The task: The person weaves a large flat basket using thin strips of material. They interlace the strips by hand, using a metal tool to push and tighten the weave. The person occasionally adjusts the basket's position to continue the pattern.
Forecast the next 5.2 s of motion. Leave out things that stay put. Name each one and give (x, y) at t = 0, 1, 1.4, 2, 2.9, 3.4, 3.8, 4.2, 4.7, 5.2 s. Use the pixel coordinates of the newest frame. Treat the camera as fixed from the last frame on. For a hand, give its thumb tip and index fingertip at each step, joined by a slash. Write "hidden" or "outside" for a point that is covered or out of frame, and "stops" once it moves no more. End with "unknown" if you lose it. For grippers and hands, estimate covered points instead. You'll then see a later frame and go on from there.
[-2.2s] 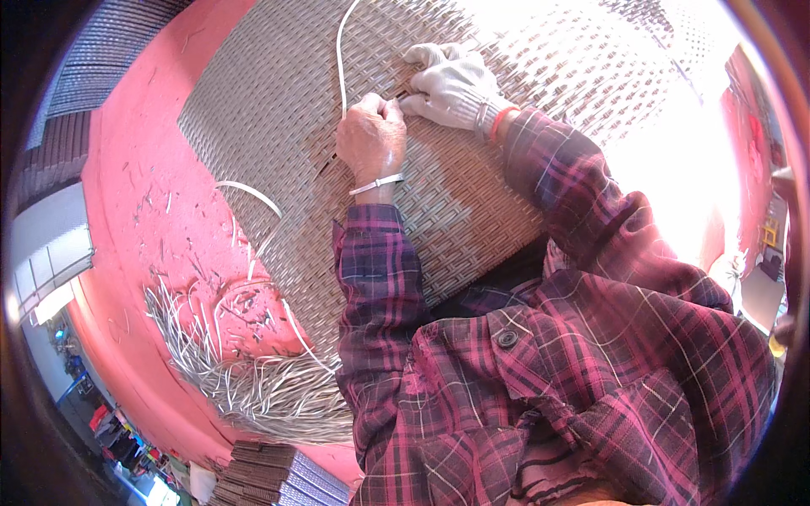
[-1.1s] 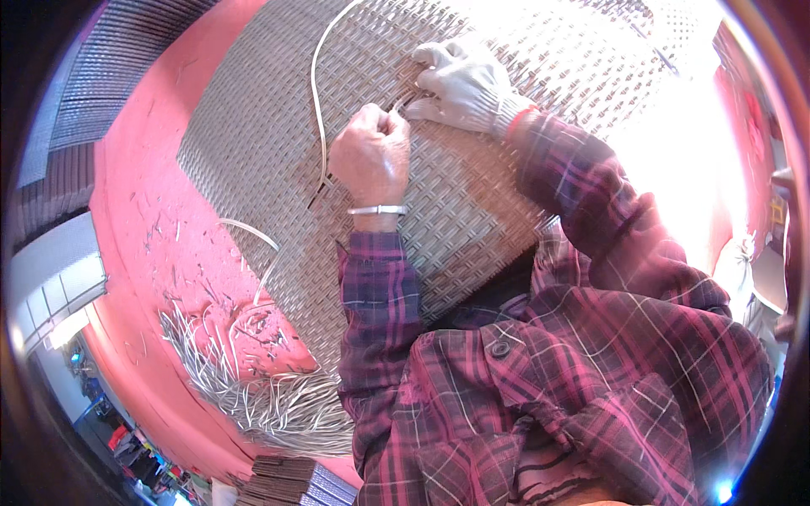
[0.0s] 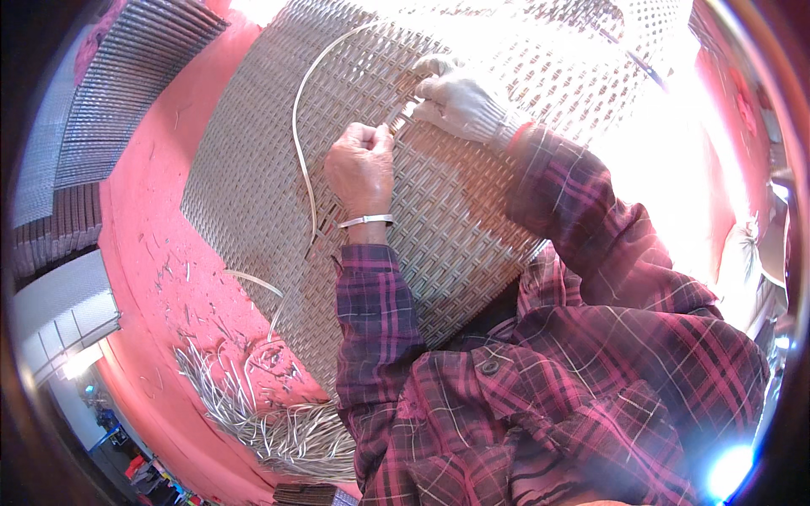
thin beige weaving strip: (402, 119) (401, 124) (413, 113) (453, 62) (440, 79) (490, 31) (533, 24) (476, 52) (476, 93) (413, 115)
large woven basket panel: (424, 171) (424, 171) (424, 171) (424, 171) (424, 171) (424, 171) (424, 171) (424, 171) (424, 171) (404, 147)
left hand: (383, 125)/(380, 136) (403, 126)/(393, 138) (411, 121)/(401, 130) (441, 74)/(437, 66) (439, 85)/(433, 86) (461, 80)/(444, 60) (496, 62)/(491, 54) (444, 99)/(458, 99) (441, 131)/(441, 127) (392, 166)/(385, 174)
right hand: (409, 105)/(420, 92) (416, 114)/(426, 110) (421, 115)/(428, 110) (462, 36)/(457, 39) (441, 68)/(450, 68) outside/(536, 1) (549, 39)/(533, 20) (491, 47)/(497, 39) (466, 43)/(504, 45) (434, 76)/(456, 67)

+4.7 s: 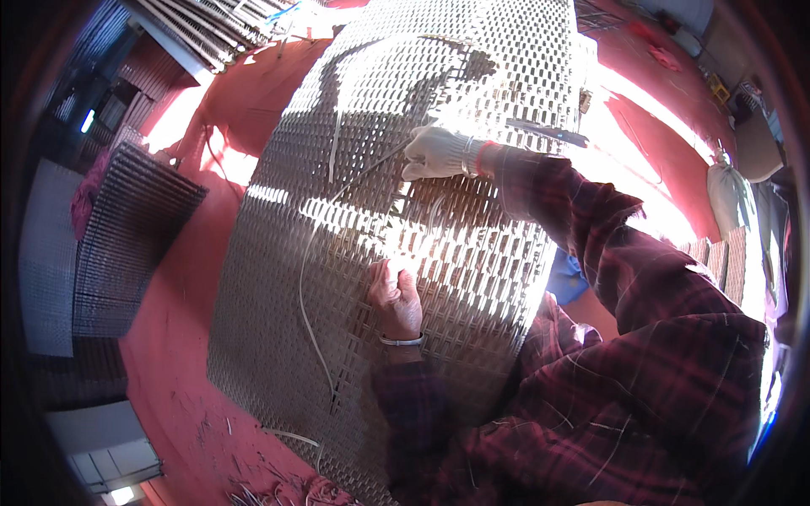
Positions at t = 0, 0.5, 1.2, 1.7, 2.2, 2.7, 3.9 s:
thin beige weaving strip: (420, 221) (374, 265) (361, 261) (378, 281) (383, 259) (423, 196) (395, 235)
large woven basket panel: (399, 234) (381, 287) (398, 299) (407, 299) stops
left hand: (403, 267)/(402, 264) (371, 314)/(368, 321) (364, 291)/(363, 298) (378, 299)/(374, 306) (386, 267)/(379, 277) (414, 211)/(411, 202) (396, 247)/(387, 236)
right hand: (398, 179)/(429, 165) (381, 223)/(396, 206) (399, 228)/(400, 208) (400, 277)/(397, 244) (389, 240)/(394, 235) (428, 181)/(424, 179) (401, 216)/(399, 214)

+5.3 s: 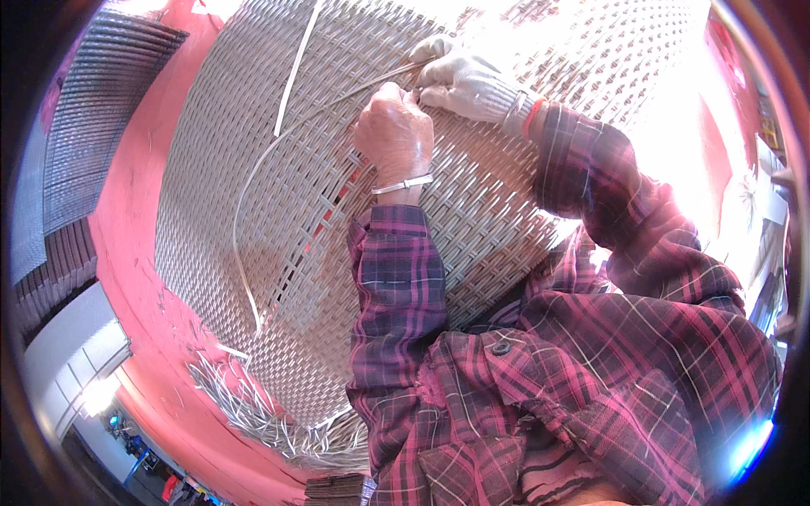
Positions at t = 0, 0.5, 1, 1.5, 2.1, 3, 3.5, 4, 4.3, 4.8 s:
thin beige weaving strip: (415, 94) (420, 88) (420, 109) (445, 61) (420, 83) (459, 62) (461, 46) (245, 362) (248, 350) (252, 343)
left hand: (410, 96)/(403, 104) (386, 152)/(378, 137) (387, 192)/(379, 185) (386, 192)/(380, 186) (377, 199)/(369, 190) (392, 188)/(384, 183) (382, 185)/(375, 180) (269, 352)/(256, 347) (257, 351)/(250, 340) (250, 345)/(242, 339)
right hand: (422, 94)/(422, 86) (425, 65)/(431, 64) (425, 90)/(418, 85) (615, 9)/(606, 1) (467, 75)/(452, 72) (566, 5)/outside (578, 1)/outside (472, 70)/(453, 66) (470, 61)/(461, 55) (492, 48)/(475, 44)

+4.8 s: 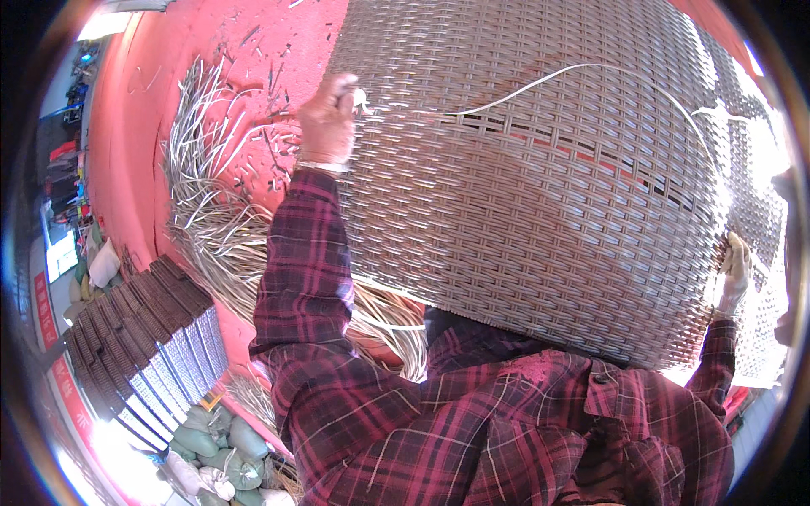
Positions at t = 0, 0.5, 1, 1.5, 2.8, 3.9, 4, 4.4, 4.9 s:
thin beige weaving strip: (358, 99) (359, 109) (724, 237) (718, 229) (682, 251) (759, 188) (756, 192) (741, 187) (743, 186)
left hand: (350, 97)/(356, 82) (349, 115)/(343, 117) (403, 144)/(387, 116) (605, 234)/(621, 203) (676, 337)/(654, 314) (710, 262)/(718, 257) (721, 245)/(727, 245) (727, 223)/(729, 219) (726, 223)/(725, 217)
right hand: (732, 246)/(732, 232) (732, 247)/(733, 232) (735, 259)/(732, 259) (724, 268)/(720, 267) (767, 370)/(763, 369) (720, 268)/(720, 253) (735, 261)/(739, 244) (727, 241)/(734, 216) (730, 226)/(736, 203)

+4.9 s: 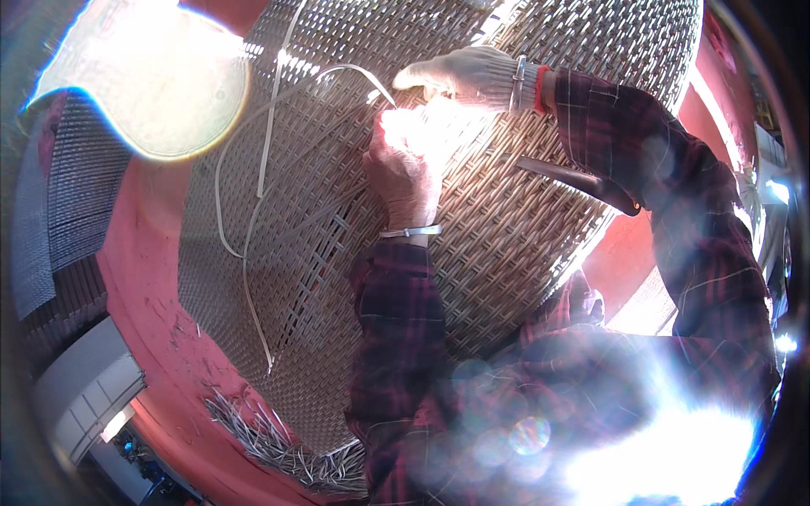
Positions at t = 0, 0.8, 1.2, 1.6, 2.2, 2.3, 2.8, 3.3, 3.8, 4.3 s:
thin beige weaving strip: (367, 76) (359, 81) (371, 65) (381, 55) (361, 71) (359, 73) (367, 86) (369, 77) (365, 83) (361, 84)
left hand: (410, 121)/(404, 118) (429, 75)/(423, 79) (436, 96)/(423, 87) (451, 81)/(434, 91) (450, 38)/(448, 70) (451, 50)/(447, 78) (457, 60)/(444, 72) (465, 19)/(461, 10) (460, 18)/(455, 44) (484, 19)/(474, 34)
right hand: (425, 101)/(402, 75) (465, 41)/(441, 19) (452, 88)/(464, 63) (443, 55)/(447, 51) outside (489, 30)/(499, 21) (467, 44)/(482, 51) outside (498, 6)/(500, 7) (491, 11)/(498, 15)

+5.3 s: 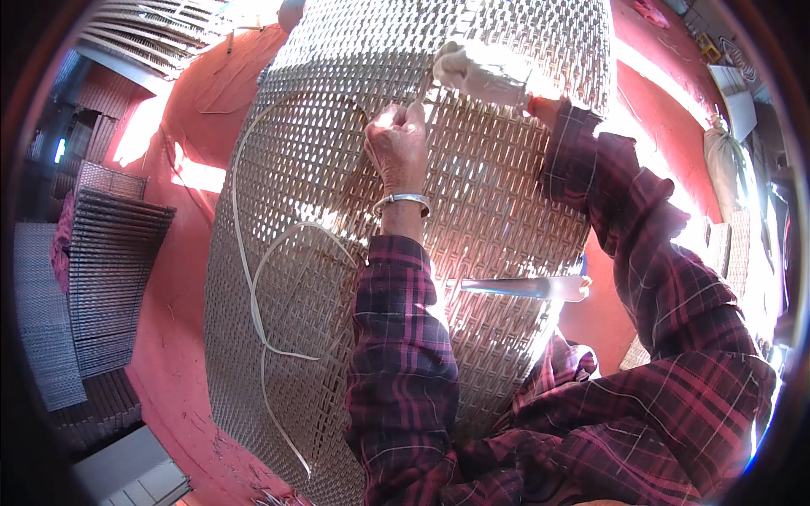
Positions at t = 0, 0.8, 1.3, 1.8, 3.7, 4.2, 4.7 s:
thin beige weaving strip: (329, 233) (330, 237) (322, 213) (360, 225) (345, 183) hidden hidden
large woven basket panel: (386, 221) (386, 221) (386, 221) (386, 221) (386, 221) (367, 350) (354, 389)
left hand: (413, 106)/(414, 120) (437, 107)/(423, 102) (474, 207)/(455, 186) (461, 218)/(454, 192) (375, 324)/(354, 310) (384, 314)/(369, 315) (310, 409)/(285, 407)
right hand: (433, 75)/(430, 80) (428, 59)/(432, 59) (441, 84)/(433, 82) outside (469, 60)/(443, 60) (402, 249)/(375, 238) (368, 285)/(360, 268)

